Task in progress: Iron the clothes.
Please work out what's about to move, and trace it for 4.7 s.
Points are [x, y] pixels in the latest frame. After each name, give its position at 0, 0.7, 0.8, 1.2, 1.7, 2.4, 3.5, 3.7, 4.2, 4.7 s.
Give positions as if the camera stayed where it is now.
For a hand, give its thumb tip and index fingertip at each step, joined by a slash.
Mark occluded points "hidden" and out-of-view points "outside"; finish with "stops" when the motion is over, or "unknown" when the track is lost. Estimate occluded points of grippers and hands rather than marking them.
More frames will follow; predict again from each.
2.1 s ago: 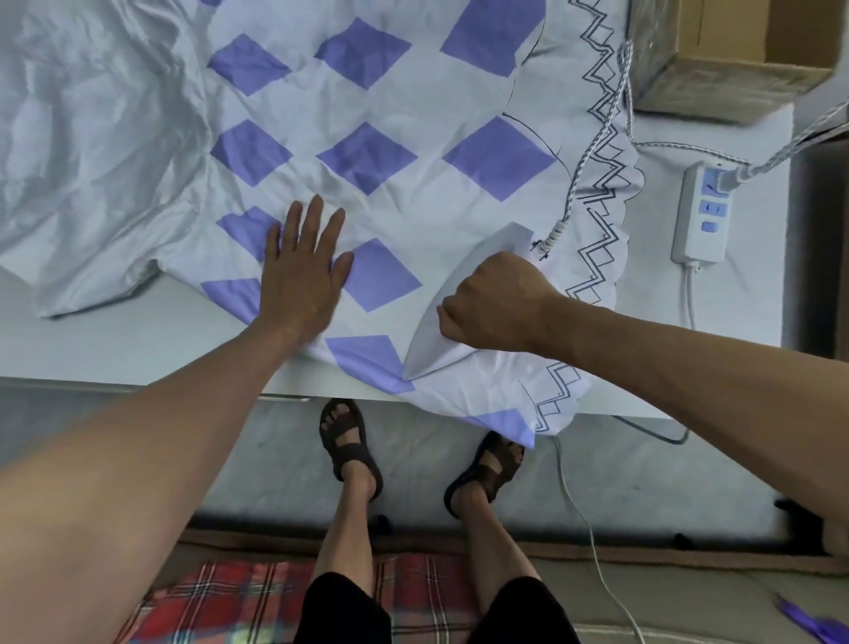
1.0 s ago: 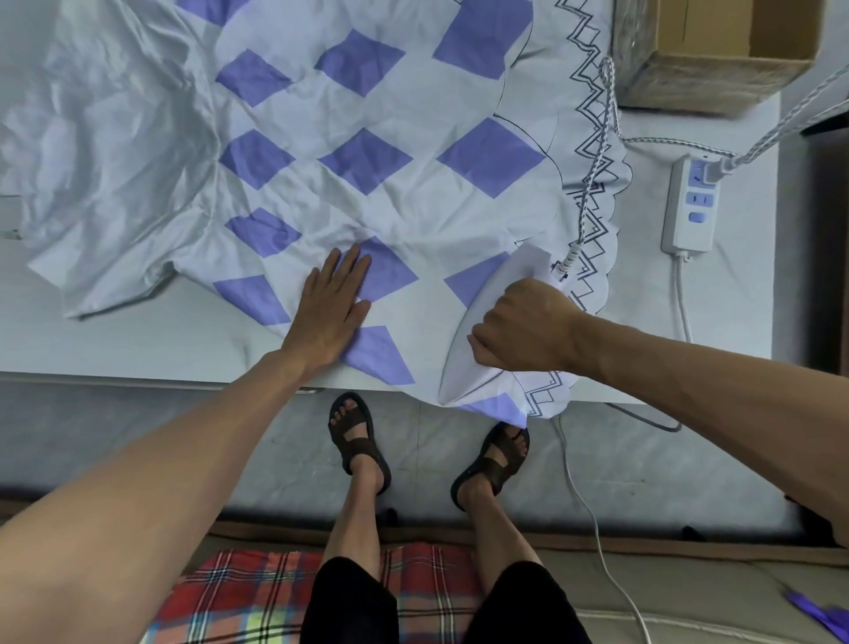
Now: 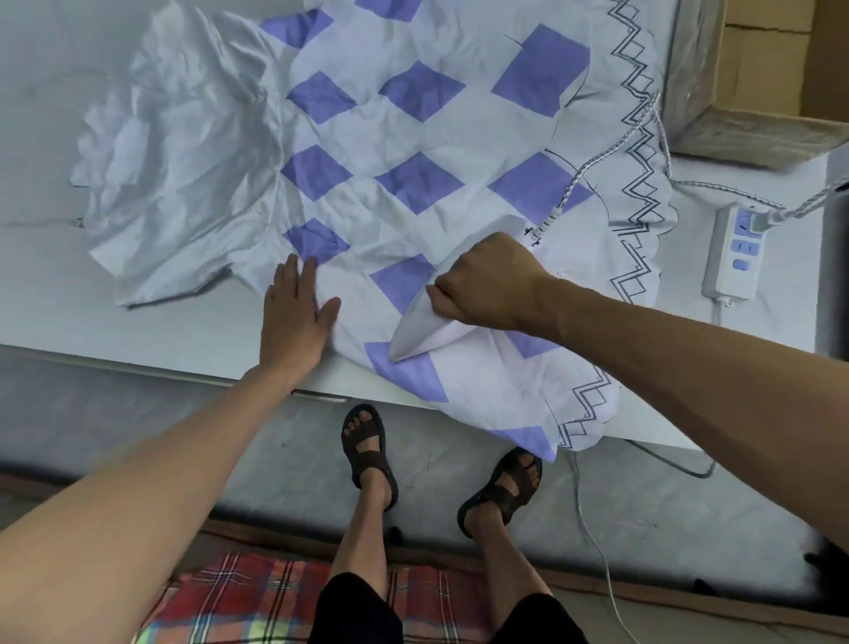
white corded electric iron: [467, 287] [419, 257] [401, 266] [431, 299] [419, 307] [296, 222] [261, 226] [265, 232] [295, 247] [273, 250]
left hand: [329, 297]/[307, 258] [267, 286]/[255, 258] [265, 305]/[251, 273] [412, 364]/[317, 368] [426, 374]/[319, 391] [209, 292]/[197, 261] [187, 254]/[191, 236] [213, 260]/[203, 234] [230, 267]/[204, 235] [214, 270]/[209, 238]
right hand: [438, 280]/[478, 295] [410, 255]/[426, 230] [396, 288]/[404, 259] [421, 313]/[422, 286] [417, 322]/[424, 295] [258, 227]/[271, 202] [230, 237]/[246, 214] [227, 245]/[253, 216] [262, 262]/[298, 233] [235, 268]/[261, 236]

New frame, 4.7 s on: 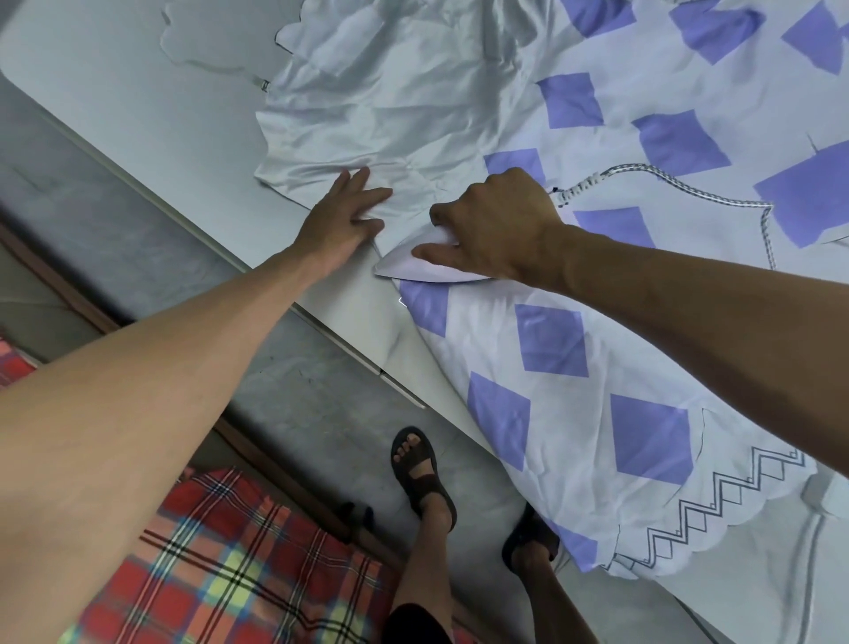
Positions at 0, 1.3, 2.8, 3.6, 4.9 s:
white corded electric iron: [462, 247] [528, 341] [546, 352] [625, 420] [715, 511]
left hand: [376, 223]/[386, 187] [377, 230]/[391, 194] [432, 301]/[421, 248] [468, 321]/[455, 257] [539, 341]/[537, 307]
right hand: [420, 248]/[455, 224] [491, 351]/[528, 325] [506, 375]/[540, 349] [584, 453]/[608, 421] [693, 502]/[699, 461]

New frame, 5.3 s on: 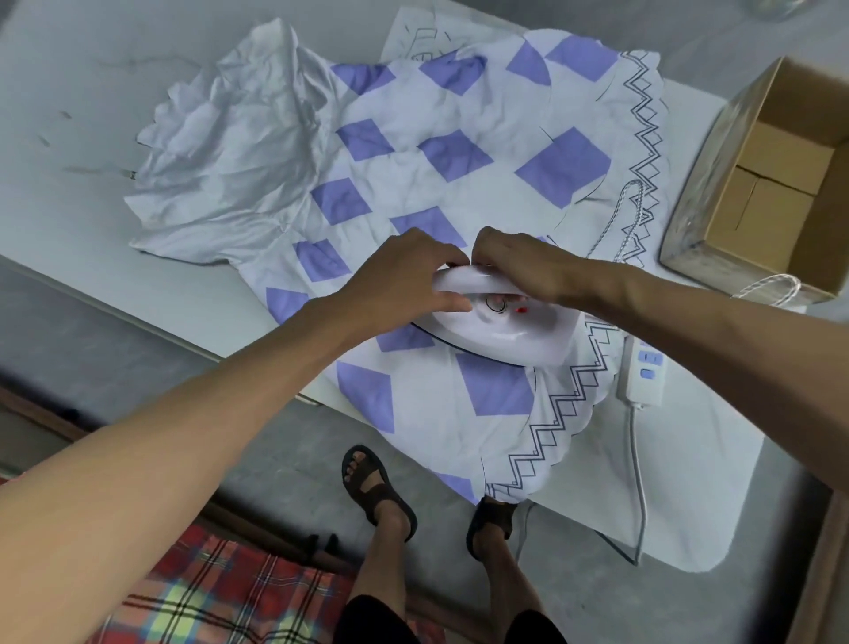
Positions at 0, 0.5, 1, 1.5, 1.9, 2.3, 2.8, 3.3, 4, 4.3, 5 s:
white corded electric iron: [501, 316] [491, 305] [488, 295] [479, 294] [475, 292] [477, 292] [478, 286] [483, 280] [386, 279] [391, 311] [456, 370]
left hand: [472, 297]/[468, 262] [475, 288]/[453, 278] [472, 267]/[470, 258] [468, 266]/[463, 260] [466, 263]/[461, 255] [467, 257]/[460, 253] [469, 253]/[462, 247] [473, 248]/[465, 241] [299, 283]/[300, 259] [337, 305]/[310, 259] [359, 334]/[330, 280]
right hand: [476, 249]/[485, 274] [475, 265]/[480, 264] [475, 295]/[486, 235] [473, 297]/[477, 226] [487, 299]/[465, 223] [478, 297]/[472, 217] [490, 295]/[469, 215] [468, 276]/[469, 235] [387, 314]/[390, 286] [367, 349]/[390, 313] [430, 409]/[466, 383]

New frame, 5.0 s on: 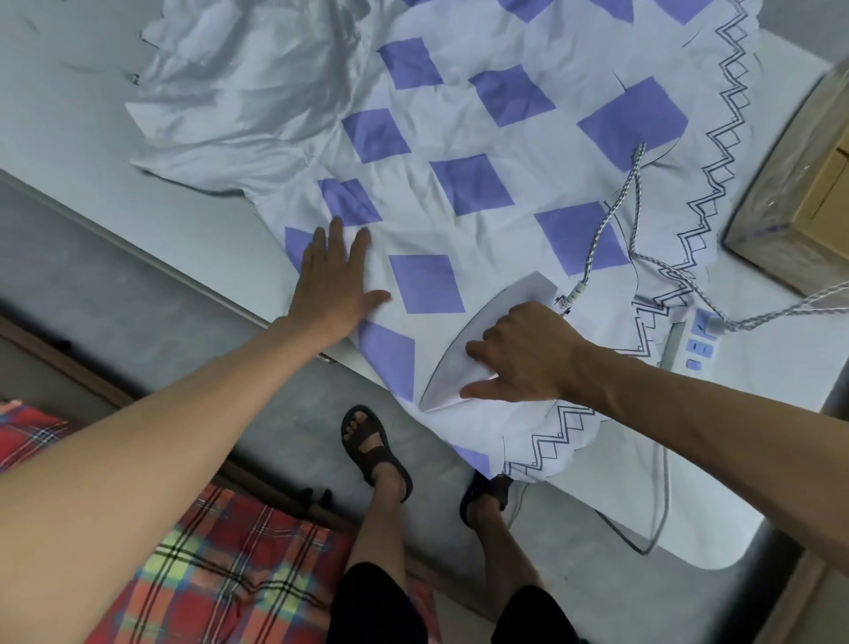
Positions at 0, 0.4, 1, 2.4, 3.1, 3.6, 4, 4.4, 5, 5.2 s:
white corded electric iron: [494, 343] [463, 344] [563, 401] [365, 151] [383, 148] [473, 191] [533, 216] [479, 182] [602, 256] [623, 274]
left hand: [384, 292]/[358, 228] [398, 312]/[385, 245] [395, 315]/[386, 246] [323, 187]/[307, 132] [341, 166]/[351, 111] [339, 168]/[345, 109] [348, 154]/[357, 109] [418, 172]/[422, 125] [437, 181]/[421, 136] [440, 181]/[419, 143]
right hand: [462, 382]/[501, 357] [436, 391]/[471, 365] [545, 457]/[580, 430] [355, 141]/[363, 91] [382, 140]/[391, 86] [484, 168]/[504, 133] [541, 192]/[563, 158] [488, 172]/[506, 127] [622, 235]/[645, 202] [645, 248]/[669, 220]

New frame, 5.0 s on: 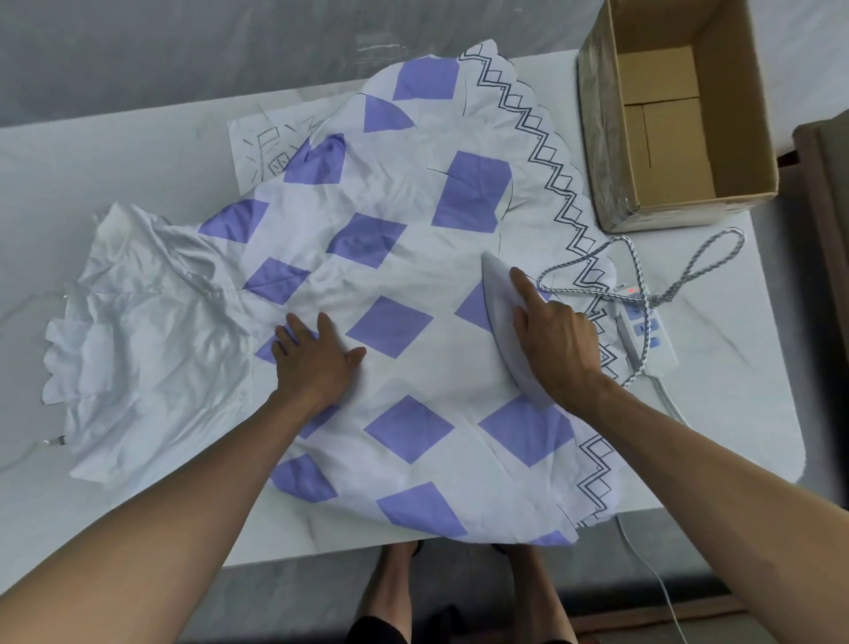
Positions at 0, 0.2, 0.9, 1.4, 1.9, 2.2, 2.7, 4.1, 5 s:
white corded electric iron: [523, 327] [548, 328] [505, 326] [584, 318] [334, 314] [286, 305] [352, 278] [368, 264] [442, 234]
left hand: [356, 344]/[319, 316] [358, 342]/[321, 322] [371, 340]/[329, 316] [354, 347]/[330, 329] [240, 318]/[225, 278] [244, 317]/[217, 274] [230, 310]/[218, 274] [323, 293]/[284, 247] [389, 269]/[368, 223]
right hand: [525, 304]/[523, 265] [550, 300]/[550, 264] [502, 304]/[496, 266] [577, 291]/[576, 254] [326, 294]/[310, 251] [273, 301]/[253, 261] [345, 267]/[334, 227] [363, 251]/[348, 211] [442, 214]/[430, 174]

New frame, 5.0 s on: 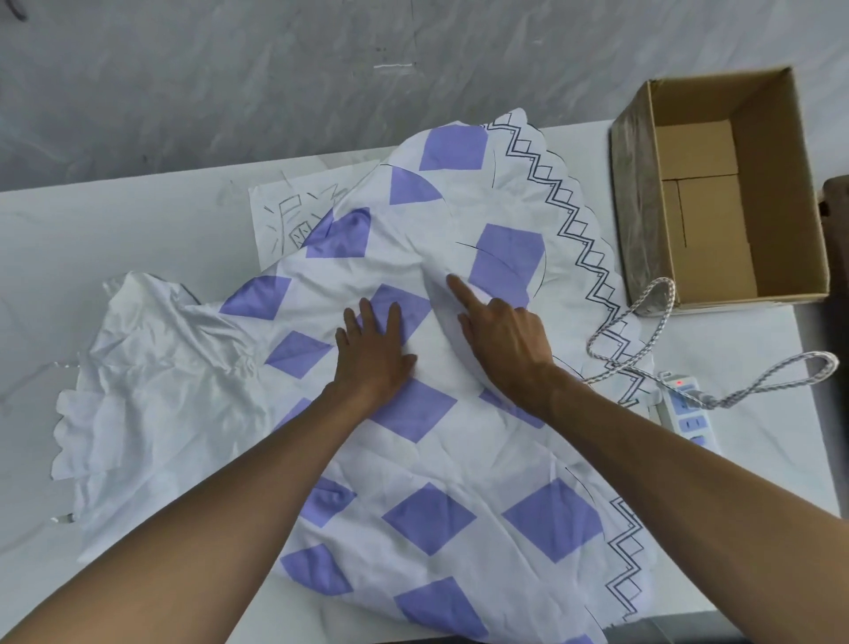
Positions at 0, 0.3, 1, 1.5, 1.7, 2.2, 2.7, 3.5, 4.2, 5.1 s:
white corded electric iron: [470, 327] [549, 308] [526, 307] [596, 302] [584, 300] [323, 338] [321, 306] [358, 264] [371, 252] [429, 204]
left hand: [411, 348]/[390, 299] [413, 348]/[391, 300] [415, 350]/[392, 300] [413, 353]/[392, 300] [405, 351]/[381, 303] [258, 351]/[219, 307] [266, 355]/[215, 314] [270, 336]/[253, 297] [346, 307]/[313, 253] [385, 280]/[361, 225]
right hand: [470, 306]/[458, 264] [556, 283]/[552, 241] [525, 284]/[525, 241] [611, 272]/[624, 234] [589, 270]/[604, 228] [314, 337]/[302, 291] [317, 287]/[297, 248] [356, 239]/[339, 202] [368, 229]/[349, 192] [420, 175]/[404, 142]

